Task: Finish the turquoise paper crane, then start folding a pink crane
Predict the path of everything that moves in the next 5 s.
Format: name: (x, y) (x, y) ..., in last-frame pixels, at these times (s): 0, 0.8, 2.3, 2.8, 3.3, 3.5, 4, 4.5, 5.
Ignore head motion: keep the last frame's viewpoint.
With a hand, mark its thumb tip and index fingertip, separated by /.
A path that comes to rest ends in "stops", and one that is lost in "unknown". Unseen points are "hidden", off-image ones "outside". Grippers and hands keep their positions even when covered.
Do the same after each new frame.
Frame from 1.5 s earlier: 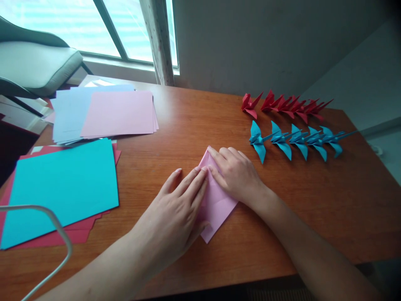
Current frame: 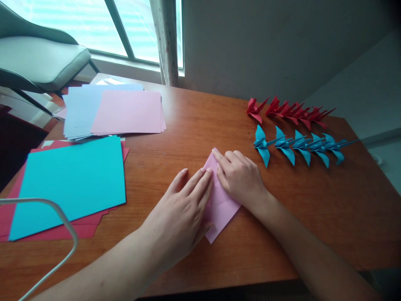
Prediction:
right hand: (218, 166)/(213, 150) (216, 172)/(207, 163) (218, 171)/(203, 167) (204, 158)/(204, 140) (204, 162)/(194, 139) (204, 163)/(193, 139) (204, 166)/(192, 137) (206, 156)/(197, 139) (204, 162)/(199, 136)

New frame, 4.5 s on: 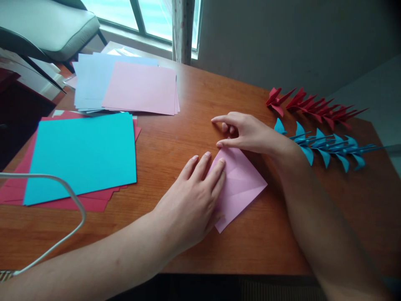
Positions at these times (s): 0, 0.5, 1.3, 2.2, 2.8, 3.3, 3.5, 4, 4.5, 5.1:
creased pink origami paper: (230, 183) (230, 183) (229, 184) (209, 180) (215, 175) (218, 175) (215, 174) (215, 175) (217, 173) (211, 170)
left hand: (224, 208)/(227, 169) (224, 209)/(227, 170) (225, 209)/(228, 170) (202, 151)/(211, 145) (201, 150)/(206, 123) (205, 161)/(203, 153) (198, 160)/(204, 151) (198, 158)/(205, 140) (202, 157)/(206, 138) (177, 134)/(191, 119)
right hand: (219, 144)/(211, 126) (216, 150)/(214, 122) (230, 130)/(222, 124) (238, 149)/(234, 135) (239, 151)/(239, 157) (238, 151)/(237, 156) (234, 155)/(235, 155) (236, 162)/(235, 155) (243, 160)/(239, 149) (241, 159)/(237, 158)

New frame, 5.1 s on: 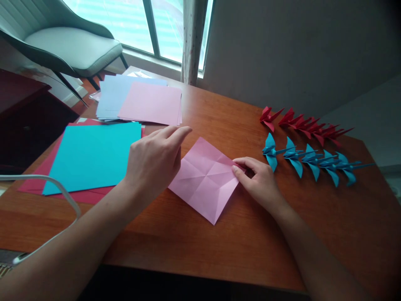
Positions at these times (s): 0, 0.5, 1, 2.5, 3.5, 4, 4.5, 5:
creased pink origami paper: (206, 176) (206, 176) (207, 179) (207, 180) (207, 182) stops
left hand: (177, 142)/(190, 130) (191, 147)/(196, 130) (197, 162)/(201, 147) (198, 165)/(201, 143) stops
right hand: (234, 168)/(230, 166) (233, 166)/(231, 166) (231, 169)/(231, 168) (222, 178)/(219, 160) (230, 177)/(218, 158) (229, 180)/(215, 165) (225, 182)/(212, 172) (222, 184)/(208, 175)

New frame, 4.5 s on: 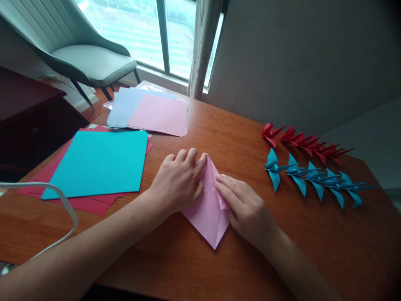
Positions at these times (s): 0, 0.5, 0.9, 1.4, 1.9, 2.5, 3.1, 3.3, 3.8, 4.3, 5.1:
right hand: (229, 196)/(215, 184) (226, 198)/(212, 187) (222, 199)/(211, 189) (221, 200)/(209, 191) (227, 196)/(216, 179) (233, 184)/(228, 174) (233, 185)/(228, 172) (229, 192)/(222, 175) (226, 195)/(214, 183) (223, 195)/(211, 188) (222, 197)/(211, 188)

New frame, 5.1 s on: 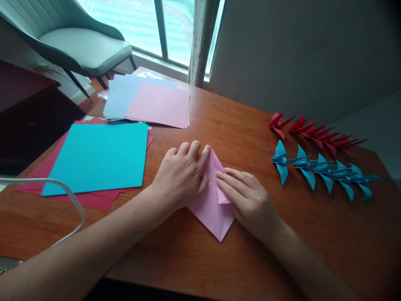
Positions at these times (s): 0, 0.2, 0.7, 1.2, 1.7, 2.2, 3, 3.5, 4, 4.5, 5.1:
left hand: (206, 169)/(209, 147) (205, 170)/(209, 147) (205, 170)/(210, 146) (205, 170)/(210, 146) (205, 189)/(215, 179) (203, 191)/(213, 173) (206, 187)/(209, 180) (207, 188)/(217, 176) (202, 190)/(212, 177) (204, 192)/(214, 177) (203, 189)/(216, 173)
right hand: (228, 191)/(216, 182) (228, 191)/(215, 182) (228, 191)/(215, 183) (227, 191)/(215, 182) (228, 190)/(215, 182) (226, 191)/(216, 180) (225, 191)/(217, 179) (227, 190)/(217, 182) (225, 192)/(216, 181) (221, 206)/(216, 182) (214, 150)/(214, 148)

